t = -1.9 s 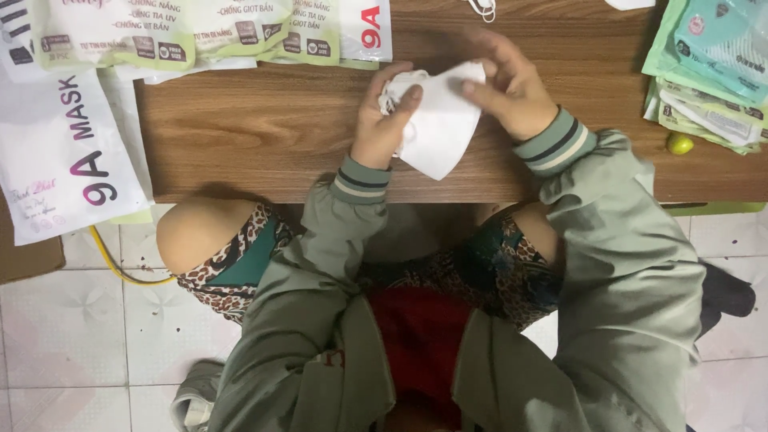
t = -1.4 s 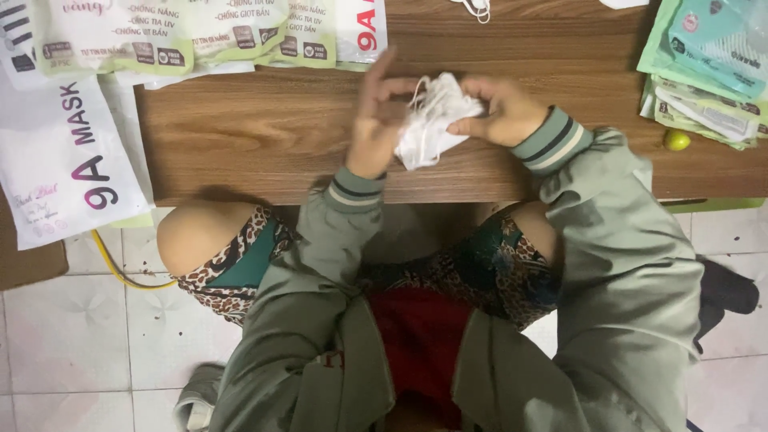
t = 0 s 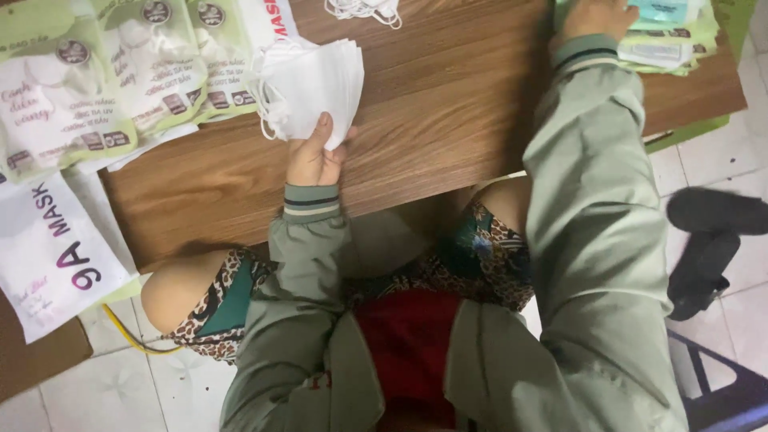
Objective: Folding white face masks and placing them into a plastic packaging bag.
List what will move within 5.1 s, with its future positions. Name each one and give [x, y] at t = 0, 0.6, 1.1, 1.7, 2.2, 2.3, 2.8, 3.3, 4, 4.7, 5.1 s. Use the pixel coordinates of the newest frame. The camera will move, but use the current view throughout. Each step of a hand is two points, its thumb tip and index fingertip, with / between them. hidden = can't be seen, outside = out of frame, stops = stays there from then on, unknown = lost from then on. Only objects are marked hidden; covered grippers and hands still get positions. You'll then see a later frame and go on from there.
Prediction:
stack of folded white masks: [312, 90] [301, 95] [296, 97] [285, 105] [375, 116] [379, 115] [427, 72] [494, 47] [494, 46] [481, 40] [527, 72]
teal plastic mask bag: [654, 10] outside outside [388, 106] [387, 91] [387, 91] [391, 103] [391, 103] [375, 105] [367, 115] [362, 116]
left hand: [329, 116]/[320, 96] [319, 121]/[321, 101] [316, 125]/[323, 108] [307, 128]/[313, 107] [378, 146]/[375, 121] [386, 149]/[385, 131] [392, 138]/[373, 110] [361, 149]/[376, 132] [443, 135]/[421, 83] [395, 124]/[399, 132] [394, 125]/[391, 130]
right hand: [561, 36]/[585, 5] [564, 40]/[583, 3] outside [375, 88]/[362, 60] [413, 132]/[385, 115] [412, 141]/[381, 117] [426, 85]/[420, 74] [497, 22]/[512, 9] [496, 29]/[505, 14] [475, 30]/[489, 19] [508, 54]/[535, 37]

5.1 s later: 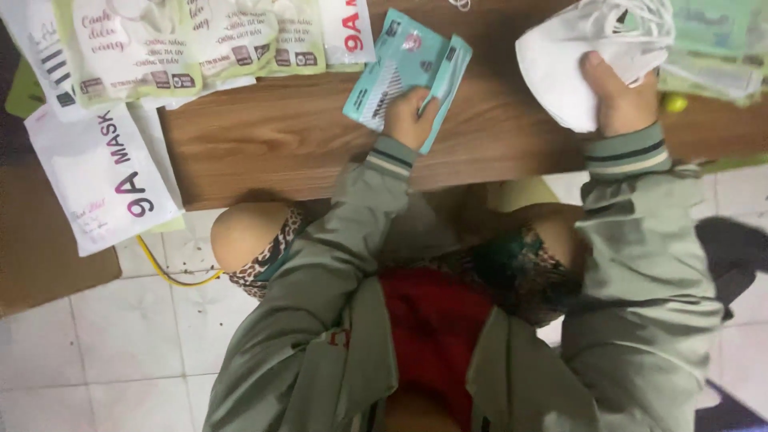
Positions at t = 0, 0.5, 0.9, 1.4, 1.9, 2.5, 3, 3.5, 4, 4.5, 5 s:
stack of folded white masks: [584, 62] [456, 110] [451, 107] [439, 127] [448, 150] [451, 158] hidden hidden hidden hidden hidden
teal plastic mask bag: [406, 82] [399, 78] [391, 106] [376, 116] [364, 129] [373, 117] [397, 132] [401, 145] [142, 44] [198, 35] [168, 18]
left hand: [436, 96]/[431, 101] [456, 101]/[445, 90] [426, 112]/[420, 107] [413, 130]/[407, 114] [419, 142]/[418, 106] [444, 148]/[447, 112] [458, 179]/[470, 153] [374, 156]/[371, 141] [148, 88]/[103, 23] [185, 87]/outside [369, 104]/[356, 62]
right hand: [570, 40]/[601, 27] [443, 114]/[452, 85] [447, 110]/[449, 87] [435, 124]/[442, 109] [441, 147]/[441, 132] [431, 154]/[428, 131] [442, 132]/[439, 112] [418, 101]/[414, 85] [441, 118]/[438, 105] [403, 382]/[426, 348] [393, 68]/[388, 45]

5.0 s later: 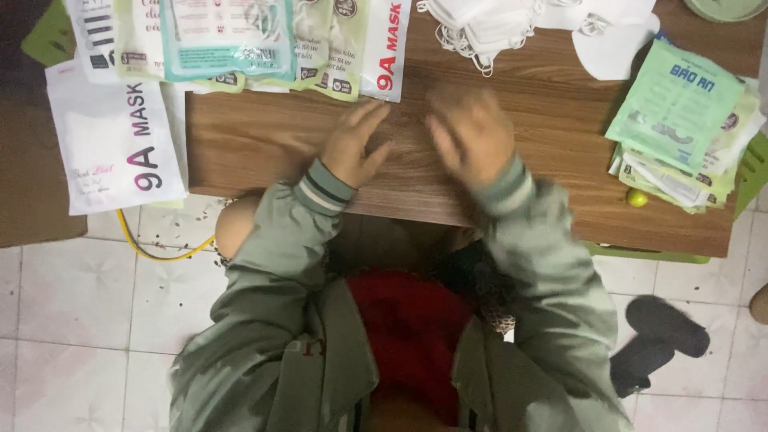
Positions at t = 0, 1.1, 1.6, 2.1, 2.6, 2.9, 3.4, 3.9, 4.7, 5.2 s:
pile of loose white masks: [482, 22] [502, 96] [505, 98] [508, 99] [527, 107] [526, 100] stops
white face mask: hidden hidden hidden hidden hidden hidden [510, 115] [431, 157] [421, 141] [413, 133]
white face mask: hidden hidden hidden hidden hidden hidden hidden hidden [510, 117] [474, 141]
left hand: [391, 142]/[389, 104] [400, 165]/[403, 143] [401, 176]/[404, 152] [410, 173]/[416, 147] [411, 147]/[417, 121] [411, 155]/[414, 132] [413, 155]/[416, 134] [417, 141]/[424, 124] [404, 127]/[415, 121] [399, 122]/[406, 116]
right hand: [429, 129]/[430, 109] [510, 129]/[497, 109] [501, 80]/[502, 71] [494, 118]/[536, 81] [534, 128]/[542, 89] [508, 123]/[519, 91] [508, 122]/[517, 95] [439, 145]/[441, 140] [509, 119]/[523, 94] [485, 120]/[491, 120]

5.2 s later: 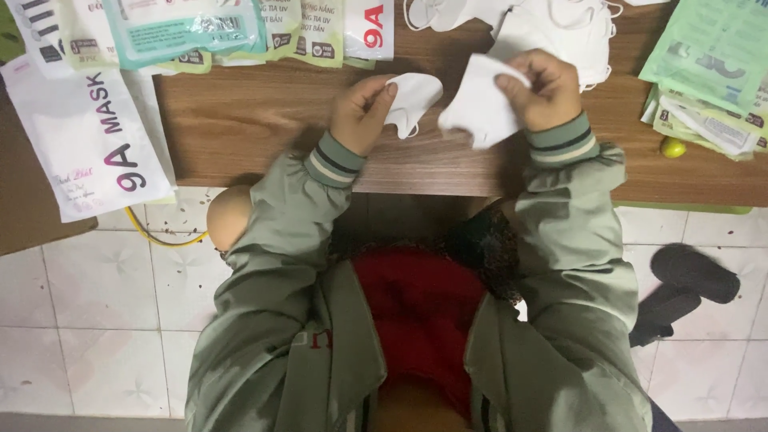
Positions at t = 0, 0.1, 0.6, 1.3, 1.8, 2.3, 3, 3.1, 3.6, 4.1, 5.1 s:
white face mask: [410, 100] [412, 101] [402, 120] hidden hidden hidden hidden hidden hidden hidden hidden
white face mask: [482, 102] [467, 122] [432, 130] [421, 113] [420, 112] [419, 112] hidden hidden hidden hidden hidden
white face mask: hidden hidden hidden hidden hidden [521, 68] [428, 126] [427, 125] [422, 129] [419, 115] [406, 110]
white face mask: hidden hidden hidden hidden hidden hidden hidden hidden hidden [524, 60] [464, 107]
left hand: [392, 88]/[400, 79] [394, 91]/[404, 81] [407, 105]/[419, 94] [403, 102]/[416, 89] [403, 100]/[414, 90] [401, 99]/[413, 89] [398, 95]/[410, 87] [400, 96]/[412, 89] [408, 106]/[417, 91] [403, 101]/[412, 87] [395, 94]/[402, 82]
right hand: [495, 75]/[502, 74] [476, 93]/[480, 91] [438, 108]/[441, 106] [518, 54]/[529, 37] [526, 67]/[546, 32] [527, 69]/[534, 54] [442, 103]/[446, 103] [438, 104]/[443, 103] [430, 108]/[439, 110] [524, 65]/[543, 35] [482, 79]/[483, 78]

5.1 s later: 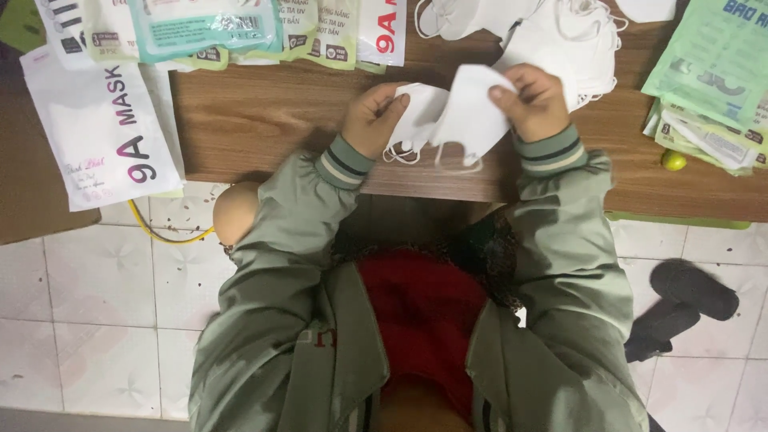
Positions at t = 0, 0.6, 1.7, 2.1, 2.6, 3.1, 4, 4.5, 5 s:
white face mask: [473, 114] [433, 123] [433, 125] [441, 131] [431, 132] [439, 125] hidden hidden hidden
white face mask: hidden hidden hidden hidden [538, 70] [534, 70] [452, 127] [463, 107] [458, 106]
left hand: [406, 99]/[414, 88] [411, 102]/[417, 89] [418, 113]/[432, 95] [423, 115]/[434, 103] [412, 115]/[418, 105] [422, 107]/[430, 98] [436, 96]/[439, 97] [441, 78]/[444, 76] [437, 80]/[439, 79]
right hand: [491, 87]/[492, 86] [449, 101]/[455, 100] [432, 115]/[441, 111] [520, 69]/[554, 31] [531, 79]/[556, 39] [537, 66]/[549, 48] [459, 108]/[465, 100] [536, 69]/[552, 36] [539, 62]/[548, 48]

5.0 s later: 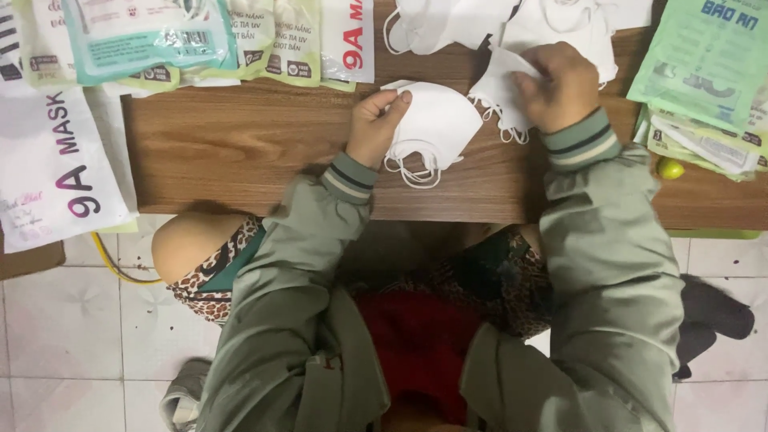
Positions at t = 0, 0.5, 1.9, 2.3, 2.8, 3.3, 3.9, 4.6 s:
white face mask: [433, 124] [418, 124] hidden hidden hidden hidden hidden hidden
white face mask: [506, 91] [477, 146] [439, 135] [437, 132] [422, 131] hidden hidden hidden
white face mask: hidden hidden [517, 77] [516, 80] [488, 119] [448, 139] [443, 136] [439, 131]
left hand: [408, 97]/[411, 97] [410, 101]/[414, 103] [413, 105]/[417, 108] [412, 104]/[415, 104] [411, 104]/[413, 100] [414, 105]/[422, 108] [418, 110]/[419, 110] [414, 112]/[411, 77]
right hand: [514, 74]/[522, 59] [481, 110]/[482, 104] [531, 79]/[543, 39] [538, 66]/[539, 54] [500, 84]/[505, 78] [449, 111]/[453, 106] [488, 77]/[497, 68] [542, 71]/[542, 55]

